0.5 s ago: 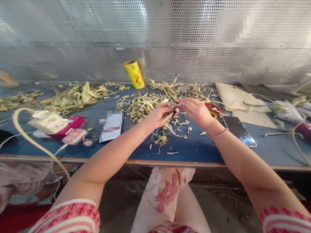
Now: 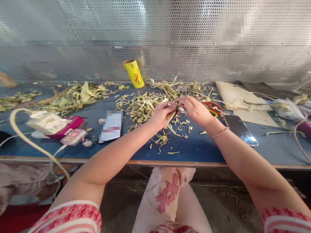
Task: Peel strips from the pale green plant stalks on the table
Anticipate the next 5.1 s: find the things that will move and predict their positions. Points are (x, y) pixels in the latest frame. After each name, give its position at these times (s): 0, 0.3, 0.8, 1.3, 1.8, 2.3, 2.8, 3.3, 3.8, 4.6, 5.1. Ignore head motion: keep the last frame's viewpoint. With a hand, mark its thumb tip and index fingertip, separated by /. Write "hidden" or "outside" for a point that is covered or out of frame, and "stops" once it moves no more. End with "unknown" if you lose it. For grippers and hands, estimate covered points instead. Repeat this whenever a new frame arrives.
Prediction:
pale green plant stalk with dark tie: (173, 111) (172, 108) (173, 108) (175, 108) (171, 106) (173, 109) (174, 108) (175, 108) (175, 109) (175, 109) (177, 104)
left hand: (178, 106)/(177, 106) (175, 102)/(173, 101) (175, 105)/(174, 100) (176, 105)/(175, 101) (171, 102)/(169, 98) (175, 105)/(173, 101) (174, 104)/(171, 101) (175, 104)/(172, 101) (176, 106)/(174, 104) (177, 105)/(171, 102) (175, 108)/(170, 99)
right hand: (181, 107)/(176, 106) (181, 102)/(179, 101) (174, 107)/(176, 103) (180, 107)/(176, 107) (182, 105)/(180, 106) (184, 99)/(184, 97) (183, 101)/(179, 101) (178, 103)/(178, 103) (175, 105)/(179, 103) (182, 97)/(186, 91) (180, 98)/(183, 101)

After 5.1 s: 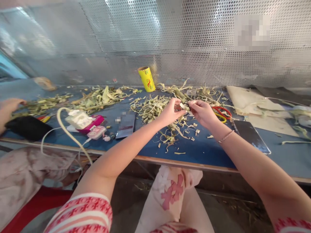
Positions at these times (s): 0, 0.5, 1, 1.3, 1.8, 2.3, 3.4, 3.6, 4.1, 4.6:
left hand: (183, 111)/(178, 103) (138, 109)/(134, 110) (189, 101)/(185, 104) (190, 103)/(189, 104) (188, 108)/(187, 109) (187, 108)/(187, 110) (186, 106)/(182, 104) (185, 106)/(183, 104) (186, 107)/(183, 105) (186, 106)/(183, 107)

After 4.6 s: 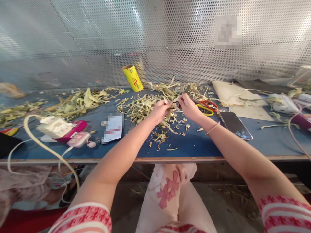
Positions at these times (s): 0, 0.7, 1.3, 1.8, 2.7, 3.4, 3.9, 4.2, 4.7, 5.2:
pale green plant stalk with dark tie: (171, 109) (175, 112) (174, 112) (177, 113) (175, 115) (178, 115) (176, 112) (175, 112) (173, 112) (173, 112)
left hand: (175, 102)/(171, 103) (175, 105)/(173, 107) (172, 104)/(170, 107) (169, 105)/(168, 108) (176, 103)/(176, 102) (176, 104)/(170, 101) (176, 106)/(171, 102) (175, 107)/(171, 102) stops
right hand: (178, 99)/(180, 102) (176, 104)/(178, 107) (175, 103)/(178, 106) (175, 101)/(180, 103) (174, 102)/(178, 105) (173, 100)/(176, 103) (173, 98)/(177, 103) (172, 100)/(176, 103) stops

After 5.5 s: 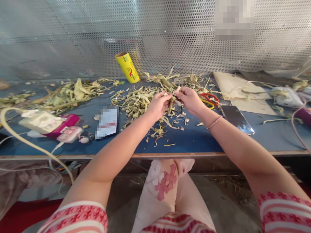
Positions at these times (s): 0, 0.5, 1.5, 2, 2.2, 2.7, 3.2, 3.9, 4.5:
left hand: (173, 95)/(171, 95) (173, 93)/(169, 95) (170, 94)/(167, 94) (171, 93)/(168, 96) (171, 94)/(168, 97) (172, 95)/(166, 99) (171, 97)/(162, 100) (172, 90)/(169, 96) (173, 93)/(171, 97)
right hand: (171, 90)/(177, 96) (170, 93)/(176, 95) (174, 95)/(176, 95) (174, 94)/(176, 95) (176, 95)/(177, 96) (176, 94)/(178, 97) (175, 93)/(179, 95) (176, 93)/(178, 94) (172, 97)/(175, 99)

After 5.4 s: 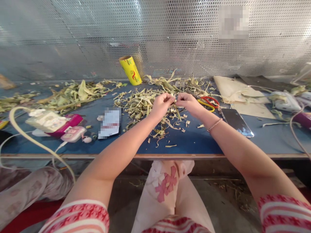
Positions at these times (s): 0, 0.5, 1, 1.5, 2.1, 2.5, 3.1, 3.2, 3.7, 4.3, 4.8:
left hand: (175, 98)/(172, 101) (176, 98)/(174, 100) (175, 97)/(173, 101) (175, 94)/(171, 100) (171, 90)/(171, 97) (176, 97)/(174, 97) (172, 100)/(172, 97) (172, 100)/(171, 97) (177, 104)/(176, 99) (174, 101)/(171, 97) (173, 100)/(173, 98)
right hand: (175, 103)/(180, 103) (174, 103)/(176, 103) (174, 100)/(178, 102) (178, 97)/(181, 99) (177, 101)/(178, 102) (175, 102)/(176, 104) (176, 104)/(173, 105) (176, 102)/(173, 103) (177, 99)/(177, 100) stops

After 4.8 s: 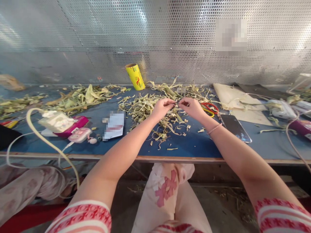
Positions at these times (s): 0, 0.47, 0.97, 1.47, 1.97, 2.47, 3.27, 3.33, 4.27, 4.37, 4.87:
right hand: (178, 106)/(179, 107) (177, 103)/(179, 104) (177, 107)/(180, 105) (177, 108)/(177, 108) (178, 107)/(177, 107) (179, 106)/(178, 106) (179, 106)/(179, 106) (180, 107)/(179, 106) (179, 107)/(174, 106) (178, 107)/(175, 106) (173, 114)/(177, 115)

